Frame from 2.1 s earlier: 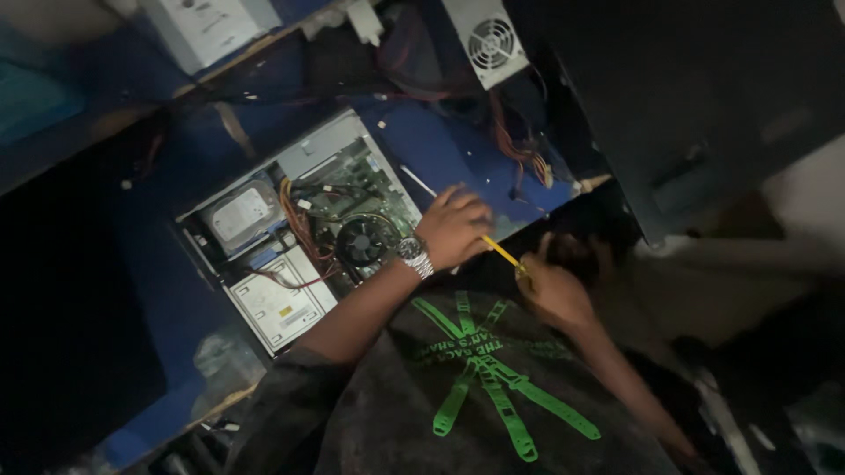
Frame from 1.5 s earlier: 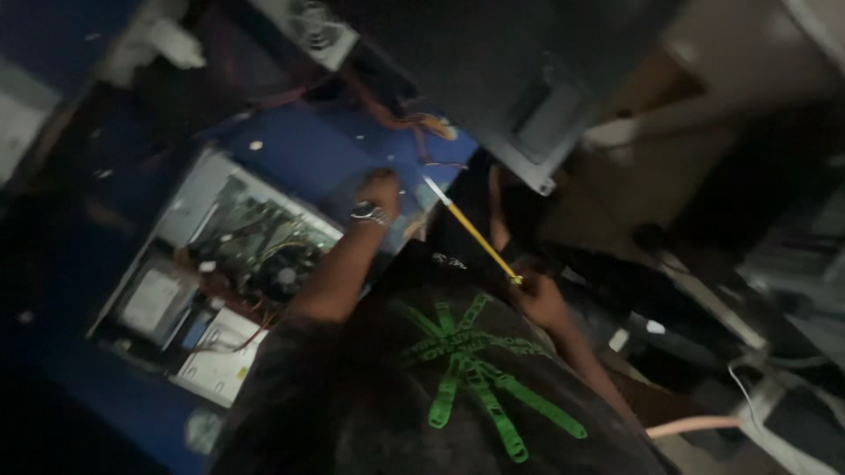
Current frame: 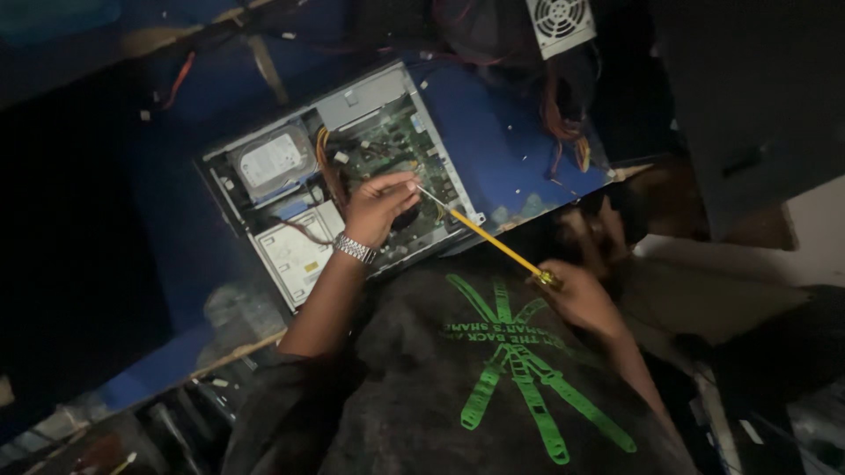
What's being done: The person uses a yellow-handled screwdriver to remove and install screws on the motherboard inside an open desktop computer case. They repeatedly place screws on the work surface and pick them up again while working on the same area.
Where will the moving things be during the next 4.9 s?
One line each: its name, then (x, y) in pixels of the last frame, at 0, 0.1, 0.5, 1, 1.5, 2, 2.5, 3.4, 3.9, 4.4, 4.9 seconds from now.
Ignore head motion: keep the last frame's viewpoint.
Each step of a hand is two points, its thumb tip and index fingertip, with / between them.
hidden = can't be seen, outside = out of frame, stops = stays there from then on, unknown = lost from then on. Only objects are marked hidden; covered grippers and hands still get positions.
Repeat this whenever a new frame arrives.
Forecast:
yellow-handled screwdriver: (504, 249) (499, 250) (491, 269) (488, 288) (424, 273) (415, 254) (413, 253) (414, 258) (402, 271) (395, 274) (409, 286)
small silver screw: (417, 185) (409, 188) (383, 204) (393, 234) hidden hidden hidden hidden hidden hidden hidden
left hand: (409, 184)/(413, 173) (401, 186)/(404, 176) (370, 206)/(369, 195) (380, 242)/(391, 238) (381, 263)/(393, 253) (388, 254)/(394, 246) (389, 256)/(394, 250) (386, 252)/(391, 249) (394, 287)/(397, 265) (399, 284)/(394, 260) (411, 285)/(405, 271)
right hand: (530, 282)/(531, 279) (526, 284)/(527, 274) (553, 322)/(551, 307) (514, 346)/(518, 316) (432, 297)/(424, 275) (401, 273)/(399, 252) (401, 271)/(397, 253) (400, 279)/(396, 257) (383, 276)/(409, 266) (394, 284)/(413, 268) (412, 300)/(444, 288)

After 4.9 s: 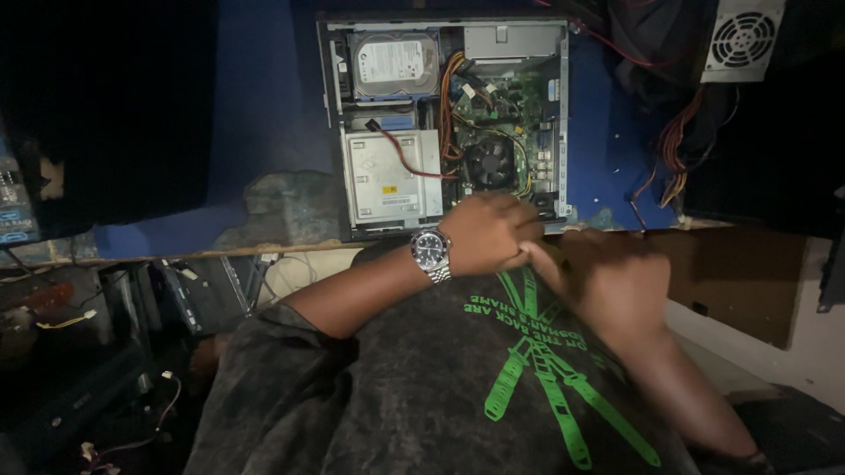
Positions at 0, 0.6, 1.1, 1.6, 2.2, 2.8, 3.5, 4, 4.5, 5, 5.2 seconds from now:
yellow-handled screwdriver: (535, 247) (534, 238) (532, 223) (535, 222) (542, 222) (622, 256) (648, 270) (649, 272) (626, 241) (603, 234) (600, 240)
small silver screw: (617, 136) (617, 136) (617, 136) (617, 136) (617, 136) (617, 136) hidden hidden (568, 142) (515, 158) (500, 170)
left hand: (539, 247)/(531, 230) (536, 237)/(548, 228) (520, 233)/(548, 204) (531, 235)/(554, 209) (538, 229)/(546, 215) (596, 245)/(597, 236) (660, 137)/(670, 127) (673, 144)/(668, 135) (596, 140)/(600, 135) (532, 151)/(535, 148) (515, 162)/(520, 159)
right hand: (539, 261)/(574, 262) (541, 268)/(550, 243) (533, 248)/(541, 227) (565, 244)/(549, 214) (561, 242)/(555, 206) (648, 293)/(651, 281) (645, 304)/(635, 307) (648, 306)/(634, 312) (640, 271)/(632, 284) (624, 270)/(624, 279) (629, 274)/(637, 275)

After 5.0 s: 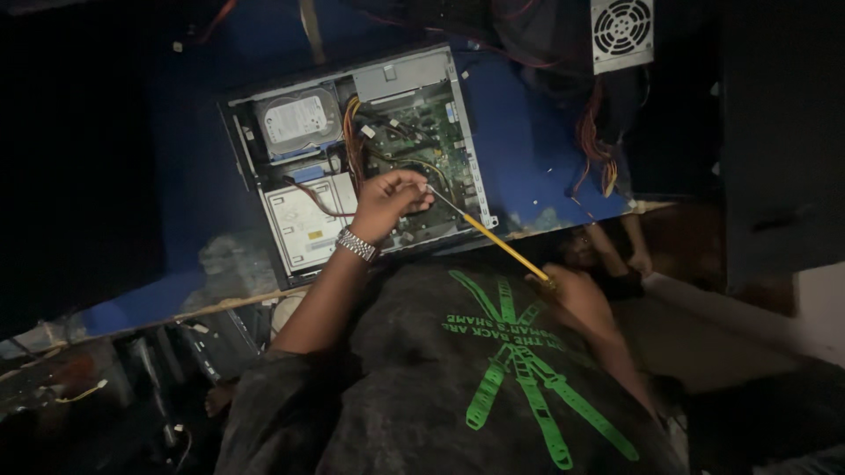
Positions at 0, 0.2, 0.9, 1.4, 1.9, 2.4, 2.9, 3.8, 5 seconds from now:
yellow-handled screwdriver: (508, 248) (503, 255) (477, 293) (481, 325) (486, 363) (549, 287) (534, 245) (507, 220) (500, 218)
small silver screw: (428, 186) (418, 199) (400, 226) (389, 244) (390, 281) (450, 241) hidden hidden hidden
left hand: (419, 185)/(424, 180) (407, 197)/(414, 192) (379, 221)/(386, 222) (372, 239)/(377, 239) (390, 282)/(394, 277) (445, 246)/(452, 241) (457, 224)/(473, 220) (464, 216)/(477, 209) (460, 215)/(473, 209)
right hand: (529, 281)/(539, 287) (531, 286)/(545, 284) (509, 330)/(508, 311) (521, 385)/(524, 370) (522, 423)/(534, 405) (574, 312)/(597, 290) (544, 262)/(564, 234) (506, 223)/(517, 198) (497, 222)/(506, 198)

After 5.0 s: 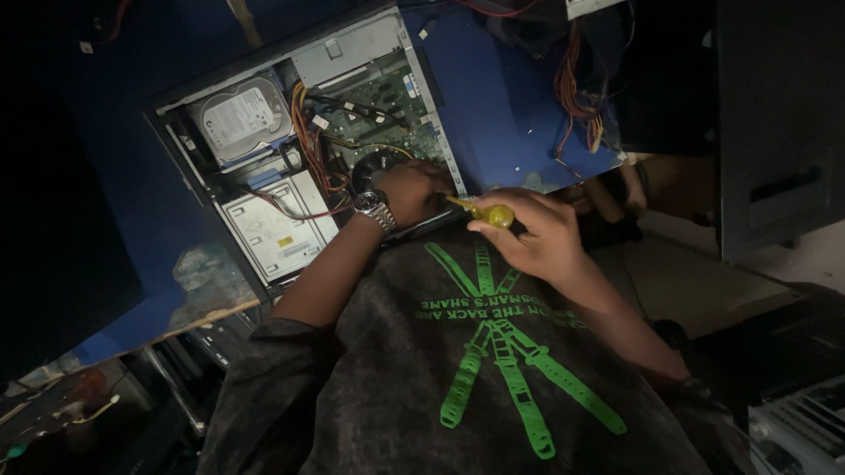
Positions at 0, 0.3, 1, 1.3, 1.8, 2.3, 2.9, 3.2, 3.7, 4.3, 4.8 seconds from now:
yellow-handled screwdriver: (477, 208) (476, 208) (470, 215) (488, 221) (499, 228) (499, 224) (473, 212) (476, 212) (476, 224) (477, 222) (465, 242)
left hand: (437, 201)/(450, 192) (446, 210)/(463, 186) (474, 228)/(475, 198) (479, 223)/(490, 201) (492, 242)/(477, 218) (497, 234)/(484, 214) (481, 217)/(491, 170) (480, 228)/(490, 204) (486, 237)/(481, 218) (472, 227)/(477, 213) (464, 247)/(462, 226)
right hand: (471, 228)/(477, 201) (465, 230)/(490, 204) (469, 237)/(480, 209) (477, 235)/(495, 215) (479, 232)/(515, 216) (485, 226)/(524, 231) (478, 245)/(493, 217) (463, 229)/(485, 209) (473, 231)/(504, 236) (478, 237)/(488, 213) (461, 272)/(457, 236)

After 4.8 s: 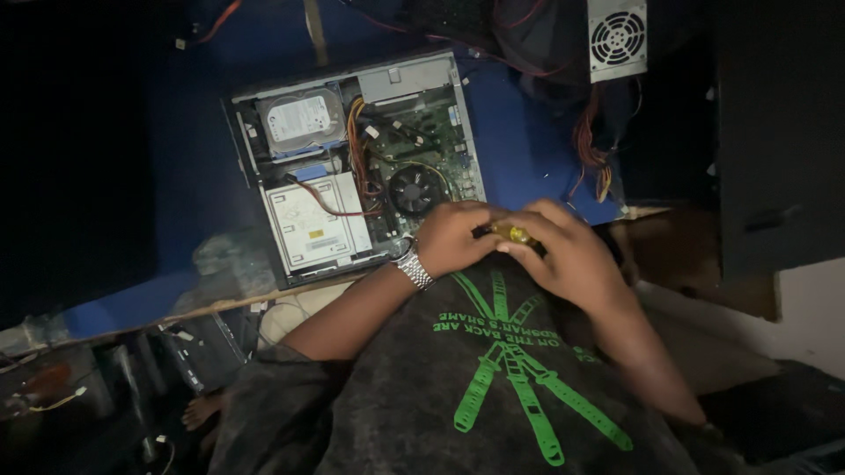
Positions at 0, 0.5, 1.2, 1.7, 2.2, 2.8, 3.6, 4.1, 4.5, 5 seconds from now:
yellow-handled screwdriver: (507, 231) (496, 228) (465, 224) (455, 217) (457, 216) (462, 226) (431, 224) (434, 232) (431, 227) (432, 224)
left hand: (501, 240)/(502, 222) (494, 241)/(502, 219) (458, 238)/(472, 213) (448, 230)/(458, 208) (448, 226)/(461, 205) (451, 226)/(467, 210) (406, 220)/(407, 195) (396, 229)/(396, 193) (391, 230)/(393, 198) (392, 230)/(392, 200)
right hand: (505, 253)/(504, 219) (501, 238)/(512, 217) (461, 233)/(474, 205) (447, 227)/(460, 199) (452, 224)/(464, 196) (434, 228)/(440, 233) (457, 189)/(447, 226) (482, 220)/(462, 235) (452, 211)/(463, 241) (429, 218)/(427, 209)

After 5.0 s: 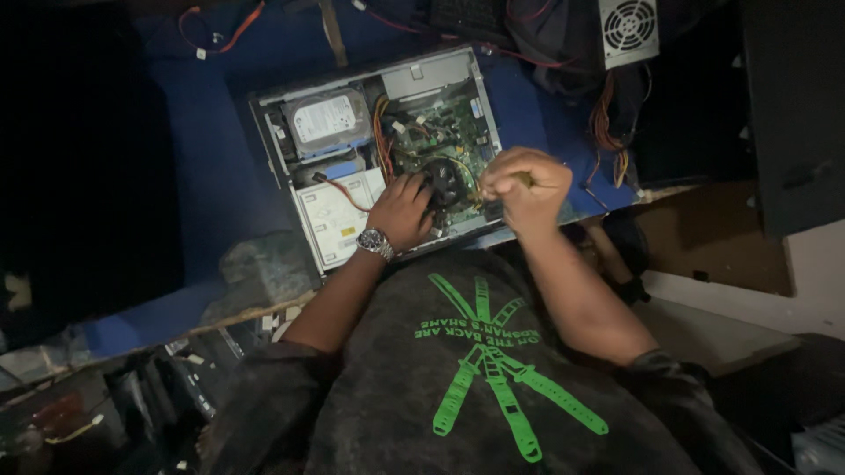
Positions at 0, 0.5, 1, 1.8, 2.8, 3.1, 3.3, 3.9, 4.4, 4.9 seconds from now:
yellow-handled screwdriver: (500, 187) (526, 180) (538, 178) (519, 178) (487, 199) (510, 189) (510, 188) (515, 178) (511, 171) (524, 160)
left hand: (431, 217)/(430, 186) (442, 210)/(444, 183) (500, 199)/(511, 186) (503, 194)/(501, 183) (506, 201)/(505, 189) (510, 195)/(505, 181) (509, 193)/(505, 181) (517, 187)/(509, 177) (517, 184)/(504, 178) (513, 170)/(512, 155)
right hand: (502, 178)/(490, 175) (561, 172)/(571, 197) (578, 142)/(555, 174) (546, 156)/(540, 173) (641, 253)/(622, 206) outside/(820, 351) outside (635, 165)/(634, 201) (610, 153)/(585, 147) (556, 144)/(541, 161)

